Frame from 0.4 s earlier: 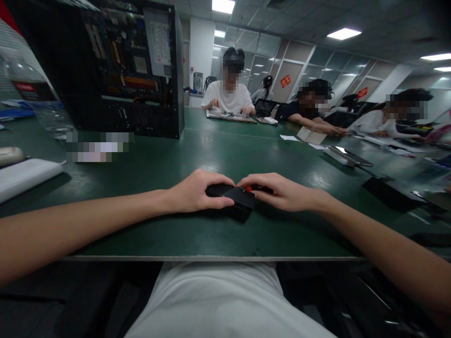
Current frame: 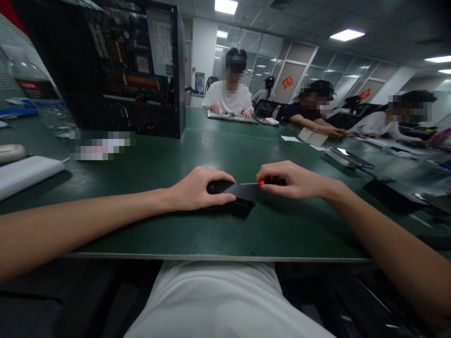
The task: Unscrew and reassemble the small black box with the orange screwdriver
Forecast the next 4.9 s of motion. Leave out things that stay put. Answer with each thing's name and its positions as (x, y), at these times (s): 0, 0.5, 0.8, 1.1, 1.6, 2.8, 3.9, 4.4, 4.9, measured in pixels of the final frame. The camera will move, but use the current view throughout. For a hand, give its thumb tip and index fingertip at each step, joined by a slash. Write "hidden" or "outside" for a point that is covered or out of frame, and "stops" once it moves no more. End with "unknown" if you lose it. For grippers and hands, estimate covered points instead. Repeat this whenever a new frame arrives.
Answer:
orange and black screwdriver: (266, 183) (255, 184) (255, 187) (254, 192) (253, 202) stops
small black box with green circuit board: (233, 202) (225, 197) (220, 196) (220, 196) (303, 119) (356, 173) (353, 175) (350, 175) (349, 175)
flat black box lid: (234, 190) (212, 170) (210, 173) (208, 174) (219, 181) (235, 187) (356, 163) (352, 164) (349, 164)
left hand: (235, 199)/(237, 186) (218, 162)/(206, 179) (218, 176)/(212, 179) (218, 175)/(211, 182) (224, 175)/(215, 183) (230, 187)/(229, 186) (232, 207)/(244, 207) stops
right hand: (260, 189)/(256, 186) (249, 185)/(239, 180) (228, 230)/(215, 194) (222, 216)/(214, 194) (305, 131)/(309, 115) (268, 146)/(259, 156) (353, 165)/(354, 164) (342, 164)/(348, 162) unknown

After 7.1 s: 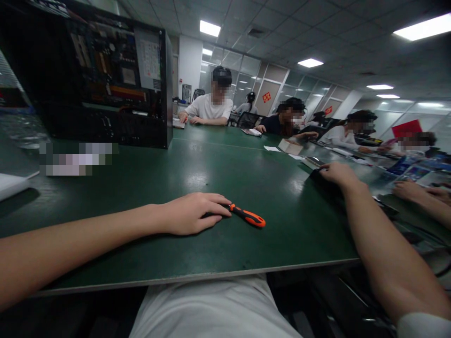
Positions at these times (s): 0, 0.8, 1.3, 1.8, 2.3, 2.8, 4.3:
orange and black screwdriver: (242, 213) (242, 213) (242, 213) (230, 230) stops
small black box with green circuit board: (326, 181) (323, 182) (322, 184) (320, 185) (318, 182) stops
left hand: (220, 219)/(234, 220) (221, 219)/(233, 219) (221, 219)/(234, 219) (221, 222)/(234, 215) (224, 224)/(231, 222) (224, 224)/(230, 222) (221, 225)/(226, 224)

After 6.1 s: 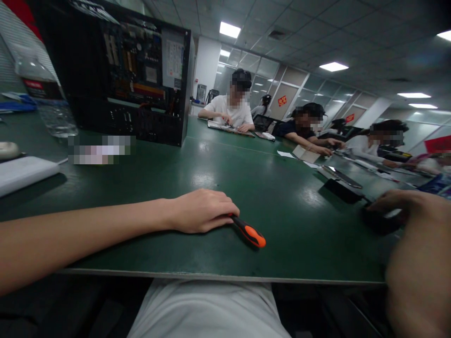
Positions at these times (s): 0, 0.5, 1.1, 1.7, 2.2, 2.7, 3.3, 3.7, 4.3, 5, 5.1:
orange and black screwdriver: (242, 227) (230, 182) (237, 177) (282, 157) (279, 169) (271, 170) (266, 165) (269, 168) stops
small black box with green circuit board: (369, 217) (292, 194) (243, 205) (246, 209) (243, 210) stops
flat black box lid: (371, 209) (295, 187) (243, 197) (247, 201) (244, 202) stops
left hand: (231, 222)/(236, 222) (226, 188)/(228, 183) (229, 191)/(242, 175) (249, 209)/(248, 196) (244, 215)/(245, 197) stops

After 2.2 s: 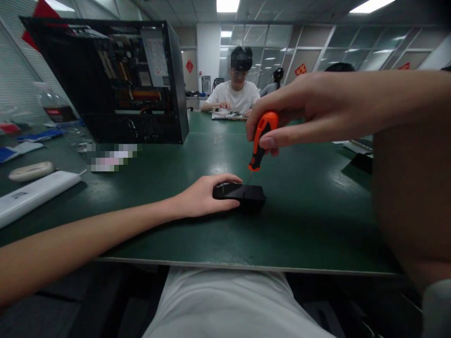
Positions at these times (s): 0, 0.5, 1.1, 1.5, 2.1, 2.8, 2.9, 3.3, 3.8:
orange and black screwdriver: (258, 153) (251, 155) (251, 150) (252, 153) (253, 154) (254, 154) (254, 154) (251, 156) (241, 160)
left hand: (240, 205)/(243, 187) (240, 204)/(242, 189) (239, 204)/(243, 188) (239, 204)/(243, 188) (238, 205)/(242, 188) (239, 205)/(244, 189) (239, 205)/(244, 188) (241, 198)/(249, 192) (237, 198)/(244, 205)
right hand: (261, 150)/(256, 148) (254, 144)/(248, 148) (250, 141)/(250, 142) (250, 143)/(250, 144) (254, 143)/(252, 145) (254, 146)/(250, 146) (255, 147)/(252, 148) (246, 146)/(249, 149) (226, 155)/(237, 155)

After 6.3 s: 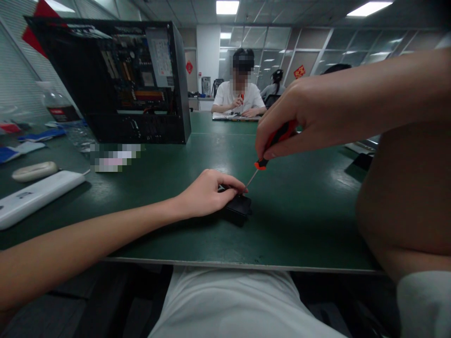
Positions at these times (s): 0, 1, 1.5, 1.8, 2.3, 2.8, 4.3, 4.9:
orange and black screwdriver: (266, 158) (245, 156) (278, 181) (290, 191) (295, 190) (276, 193) (263, 196) (265, 196)
left hand: (238, 191)/(249, 194) (242, 192)/(243, 198) (251, 216)/(250, 201) (252, 216)/(249, 205) (250, 217)/(247, 205) (249, 220)/(246, 201) (237, 206)/(241, 191) (241, 209)/(245, 192)
right hand: (270, 157)/(263, 153) (237, 159)/(224, 153) unknown

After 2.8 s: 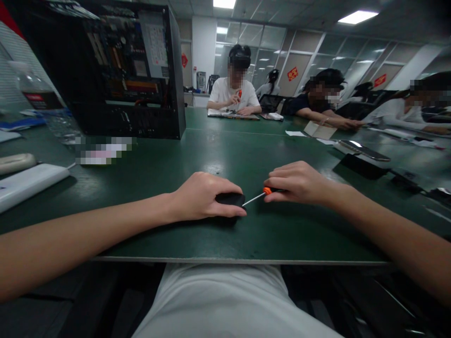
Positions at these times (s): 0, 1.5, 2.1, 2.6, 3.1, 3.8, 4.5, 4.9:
orange and black screwdriver: (271, 190) (258, 193) (260, 193) hidden hidden (260, 180) stops
small black box with green circuit board: (228, 206) (230, 203) (234, 206) (234, 204) (235, 205) (232, 198) (229, 196) (240, 190)
flat black box lid: (228, 198) (231, 191) (235, 193) (235, 191) (235, 194) (229, 165) (209, 175) (218, 175)
left hand: (245, 216)/(242, 198) (233, 202)/(237, 188) (237, 205)/(241, 189) (237, 201)/(239, 187) (237, 205)/(240, 190) (232, 164)/(233, 172) (219, 179)/(219, 178) (217, 169)/(220, 170)
right hand: (266, 200)/(271, 190) (259, 196)/(240, 187) (262, 197)/(242, 189) (256, 195)/(237, 187) (258, 193)/(239, 187) (260, 184)/(254, 182) (231, 215)/(221, 188) (244, 202)/(232, 177)

